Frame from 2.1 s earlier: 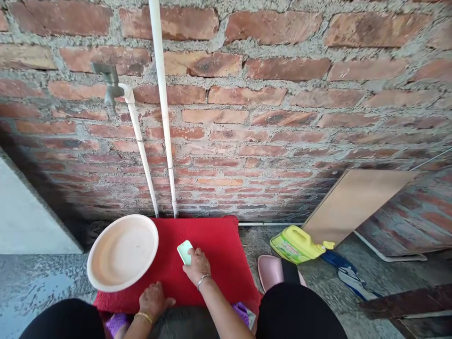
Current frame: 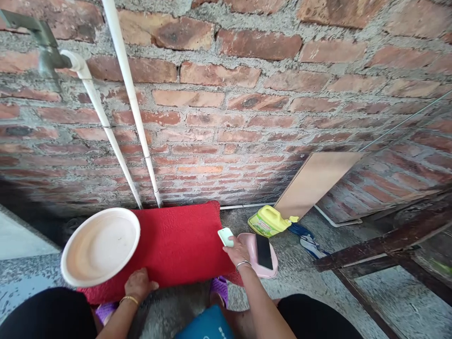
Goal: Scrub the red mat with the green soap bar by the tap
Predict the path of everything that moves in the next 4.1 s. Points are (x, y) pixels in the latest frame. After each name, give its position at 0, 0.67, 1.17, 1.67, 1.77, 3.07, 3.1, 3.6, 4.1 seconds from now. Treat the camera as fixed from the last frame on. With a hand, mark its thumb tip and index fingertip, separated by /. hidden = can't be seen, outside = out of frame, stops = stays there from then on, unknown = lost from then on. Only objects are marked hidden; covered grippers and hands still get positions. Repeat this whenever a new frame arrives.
green soap bar: (226, 237) (226, 258) (227, 257) (163, 266) (168, 264) (142, 258) (147, 257) (146, 252) (146, 247)
left hand: (154, 284)/(146, 278) (153, 287)/(144, 277) (153, 287)/(144, 277) (146, 288)/(141, 277) (140, 286)/(138, 279) (123, 281)/(122, 274) (124, 281)/(122, 274) (127, 279)/(126, 271) (130, 278)/(129, 271)
right hand: (227, 248)/(228, 240) (237, 272)/(229, 256) (235, 267)/(229, 256) (174, 272)/(177, 262) (179, 270)/(182, 260) (143, 273)/(147, 260) (147, 271)/(151, 258) (143, 266)/(149, 254) (139, 261)/(148, 250)

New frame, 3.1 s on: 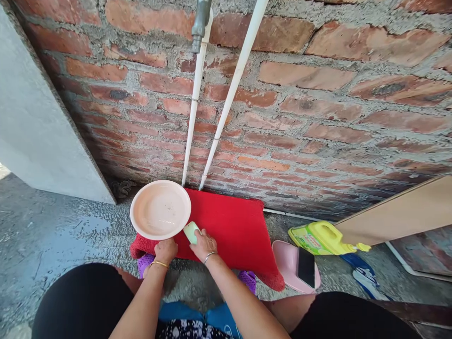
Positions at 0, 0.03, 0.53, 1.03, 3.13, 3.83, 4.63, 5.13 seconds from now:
green soap bar: (192, 233) (197, 233) (196, 229) (195, 224) (227, 250) (210, 227) (217, 217) (205, 210)
left hand: (175, 246)/(172, 239) (175, 246)/(172, 240) (178, 246)/(175, 238) (180, 245)/(177, 239) (186, 247)/(180, 238) (186, 246)/(180, 238) (199, 232)/(196, 220) (200, 232)/(196, 220)
right hand: (194, 246)/(196, 236) (197, 246)/(199, 235) (193, 240)/(198, 231) (190, 234)/(196, 227) (222, 262)/(227, 255) (212, 236)/(218, 232) (215, 225)/(219, 220) (203, 218)/(207, 212)

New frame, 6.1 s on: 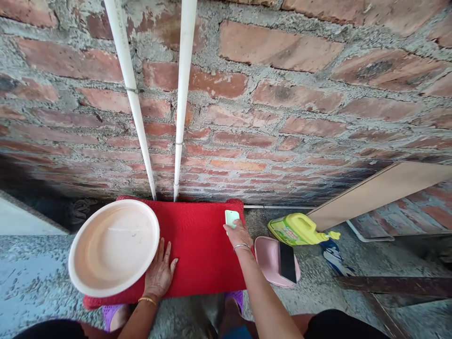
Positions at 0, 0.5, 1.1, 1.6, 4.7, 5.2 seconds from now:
green soap bar: (232, 219) (188, 208) (188, 218) (228, 216) hidden (224, 244)
round pale peach plastic basin: (114, 247) (114, 247) (114, 247) (114, 247) (120, 243) (119, 238)
left hand: (174, 259)/(168, 243) (175, 258)/(169, 243) (175, 258)/(169, 242) (174, 258)/(169, 242) (123, 278)/(109, 271) (124, 275)/(107, 269)
right hand: (215, 222)/(221, 220) (186, 218)/(190, 210) (186, 230)/(191, 222) (221, 222)/(227, 220) unknown

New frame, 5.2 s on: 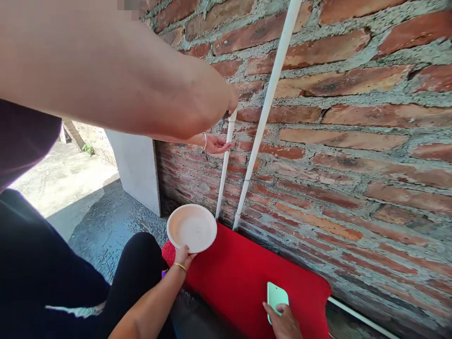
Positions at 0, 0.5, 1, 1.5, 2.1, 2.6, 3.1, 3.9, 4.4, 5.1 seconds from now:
green soap bar: (278, 300) (278, 300) (259, 296) (225, 270) (239, 286) (226, 288) (271, 310) (238, 266) outside (312, 306)
left hand: (189, 248)/(181, 239) (195, 242)/(188, 239) (215, 302)/(214, 273) (210, 299)/(210, 269) stops
right hand: (270, 302)/(274, 309) (269, 301)/(275, 308) (256, 307)/(261, 303) (227, 283)/(233, 276) (237, 300)/(244, 294) (228, 304)/(234, 297) (264, 323)/(274, 323) (233, 276)/(241, 274) (315, 331)/outside (298, 304)/(308, 313)

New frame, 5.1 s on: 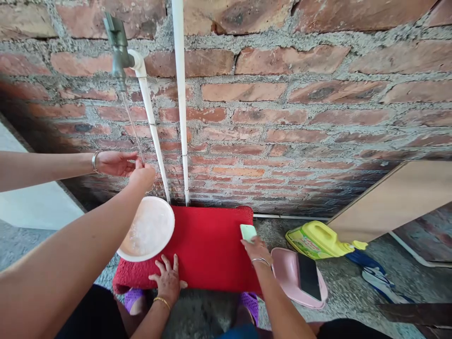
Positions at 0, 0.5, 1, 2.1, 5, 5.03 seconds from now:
green soap bar: (249, 234) (186, 225) (245, 225) (192, 214) (214, 221) (208, 221)
right hand: (242, 238)/(247, 239) (193, 230)/(198, 226) (237, 230)/(242, 229) (192, 222)/(196, 218) (213, 229)/(218, 226) (207, 230)/(211, 226)

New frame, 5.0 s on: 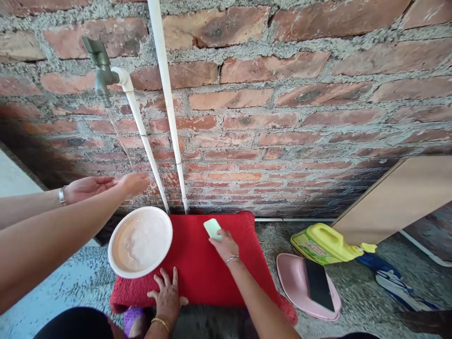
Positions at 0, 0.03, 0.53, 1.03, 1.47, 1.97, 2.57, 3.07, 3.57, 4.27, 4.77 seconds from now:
green soap bar: (213, 230) (206, 230) (229, 232) (208, 228) (212, 224) (232, 241) (247, 248) (192, 263) (238, 259) (242, 270) (221, 280)
right hand: (212, 239)/(217, 235) (205, 240)/(210, 236) (227, 241)/(231, 237) (207, 238)/(211, 233) (211, 233)/(214, 228) (229, 250)/(235, 249) (246, 256)/(251, 255) (194, 279)/(196, 268) (236, 271)/(241, 268) (240, 283)/(244, 276) (225, 294)/(229, 287)

